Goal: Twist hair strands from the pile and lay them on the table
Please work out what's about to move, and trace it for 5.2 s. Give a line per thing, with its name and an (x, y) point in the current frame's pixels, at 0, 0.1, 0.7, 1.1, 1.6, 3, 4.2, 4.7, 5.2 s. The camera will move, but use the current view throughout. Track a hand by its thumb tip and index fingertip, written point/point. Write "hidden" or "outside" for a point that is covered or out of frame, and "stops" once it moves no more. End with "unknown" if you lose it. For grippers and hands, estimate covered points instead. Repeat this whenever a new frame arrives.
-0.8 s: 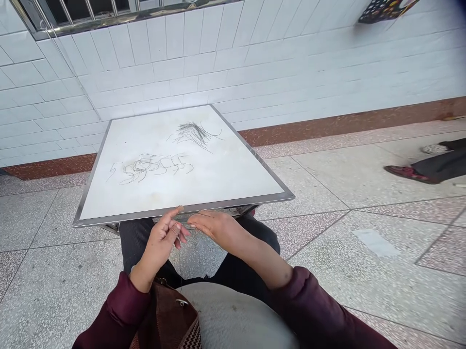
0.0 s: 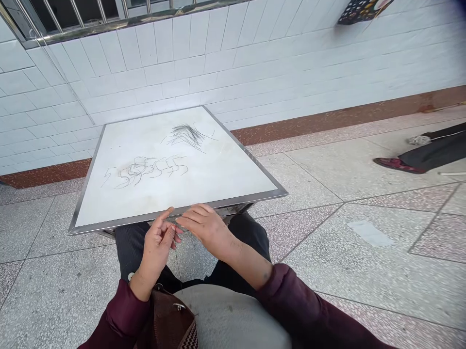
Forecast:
twisted dark hair strand: (175, 223) (176, 225) (181, 226) (187, 223) (198, 222) (192, 223) (183, 221) (181, 222) (171, 216)
left hand: (176, 223)/(172, 209) (177, 224)/(175, 209) (184, 232)/(184, 210) (187, 228)/(185, 204) (195, 239)/(187, 210) (195, 232)/(183, 207) (187, 230)/(171, 207) (180, 226)/(172, 210) (170, 221)/(161, 205)
right hand: (186, 224)/(178, 225) (184, 226)/(179, 229) (188, 224)/(187, 232) (193, 219)/(189, 225) (209, 207)/(200, 211) (202, 215)/(193, 219) (185, 223)/(185, 228) (180, 231)/(184, 238) (175, 235)/(174, 238)

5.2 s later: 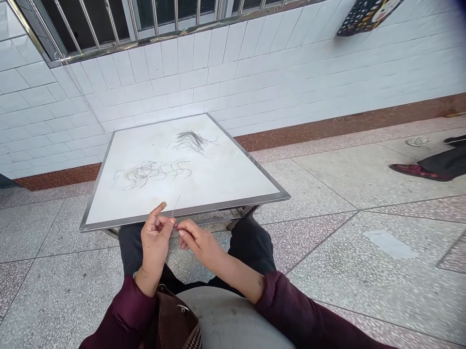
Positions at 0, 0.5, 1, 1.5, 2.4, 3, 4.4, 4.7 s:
twisted dark hair strand: (175, 213) (178, 214) (180, 214) (180, 218) (176, 217) (177, 216) (175, 226) (173, 218)
left hand: (174, 217)/(165, 203) (178, 220)/(171, 205) (181, 220)/(175, 205) (180, 221)/(174, 204) (178, 218)/(171, 205) (180, 219)/(173, 204) (174, 221)/(169, 206) (173, 218)/(167, 204)
right hand: (178, 231)/(177, 234) (178, 226)/(182, 238) (180, 229)/(182, 240) (180, 233)/(184, 238) (181, 234)/(183, 241) (182, 231)/(183, 240) (179, 241)/(179, 245) (179, 236)/(178, 243)

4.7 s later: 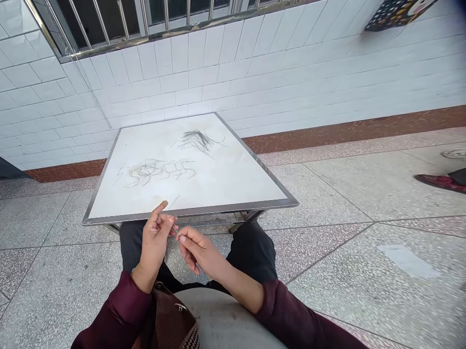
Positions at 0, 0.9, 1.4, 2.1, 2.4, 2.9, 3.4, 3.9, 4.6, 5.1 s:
twisted dark hair strand: (173, 217) (174, 227) (172, 228) (178, 234) (179, 234) (180, 234) (183, 233) (183, 233) (186, 225) (189, 220)
left hand: (173, 217)/(168, 203) (167, 214)/(167, 205) (168, 215)/(168, 204) (177, 221)/(178, 210) (178, 221)/(179, 210) (179, 222)/(178, 209) (179, 224)/(180, 213) (179, 223)/(183, 216) (185, 226)/(179, 213) (183, 221)/(176, 212)
right hand: (179, 236)/(176, 242) (181, 240)/(175, 237) (179, 242)/(173, 243) (189, 239)/(183, 242) (191, 240)/(185, 244) (192, 240)/(184, 244) (194, 235)/(188, 238) (193, 239)/(189, 241) (196, 229)/(192, 229) (206, 221)/(199, 216)

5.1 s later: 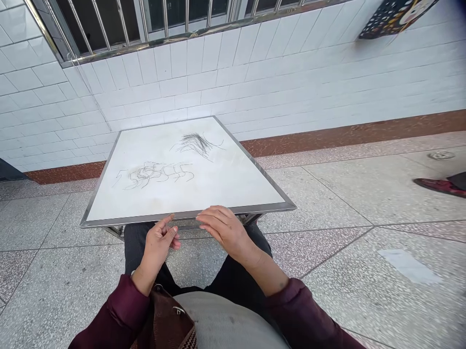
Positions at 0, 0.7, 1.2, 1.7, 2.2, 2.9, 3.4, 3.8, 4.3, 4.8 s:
twisted dark hair strand: (186, 223) (181, 225) (182, 217) (184, 216) (184, 217) (185, 216) (179, 216) (176, 215) stops
left hand: (180, 224)/(174, 215) (175, 222)/(172, 213) (180, 224)/(175, 211) (182, 224)/(176, 209) (183, 225)/(178, 211) (184, 225)/(178, 211) (175, 222)/(173, 208) (177, 220)/(174, 208) (176, 220)/(171, 206) (175, 223)/(168, 206)
right hand: (202, 224)/(195, 219) (194, 230)/(188, 231) (197, 224)/(193, 226) (195, 218)/(195, 225) (196, 220)/(197, 224) (201, 218)/(206, 227) (198, 219)/(190, 226) (189, 226)/(186, 231) (189, 228)/(186, 236) (193, 224)/(186, 218)

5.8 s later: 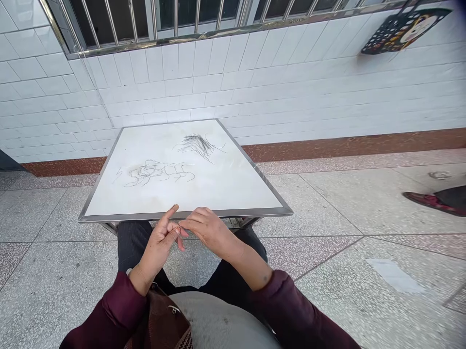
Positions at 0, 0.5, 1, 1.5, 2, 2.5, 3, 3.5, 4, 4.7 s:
twisted dark hair strand: (178, 226) (178, 226) (175, 225) (172, 226) (172, 225) (166, 214) (164, 213) (160, 212) (163, 214) (168, 215)
left hand: (180, 226)/(178, 205) (182, 228)/(181, 209) (178, 224)/(177, 208) (175, 223)/(171, 207) (176, 225)/(171, 207) (162, 216)/(155, 201) (161, 214)/(155, 201) (157, 213)/(152, 199) (159, 215)/(154, 199) (174, 225)/(164, 203)
right hand: (185, 227)/(180, 230) (183, 226)/(184, 232) (179, 223)/(182, 231) (179, 224)/(176, 229) (178, 223)/(172, 226) (180, 225)/(179, 218) (178, 230)/(172, 234) (182, 226)/(176, 233) (178, 228)/(174, 227) (177, 225)/(178, 230)

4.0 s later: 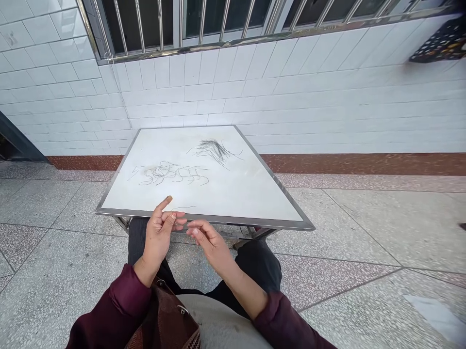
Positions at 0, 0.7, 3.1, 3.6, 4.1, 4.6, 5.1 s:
twisted dark hair strand: (179, 212) (183, 214) (186, 200) stops
left hand: (176, 213)/(170, 198) (188, 224)/(179, 203) unknown
right hand: (192, 228)/(188, 227) (191, 225)/(191, 230) (208, 186)/(206, 184) (192, 187)/(190, 184) (195, 183)/(191, 185) (169, 170)/(168, 171) (173, 166)/(174, 168)

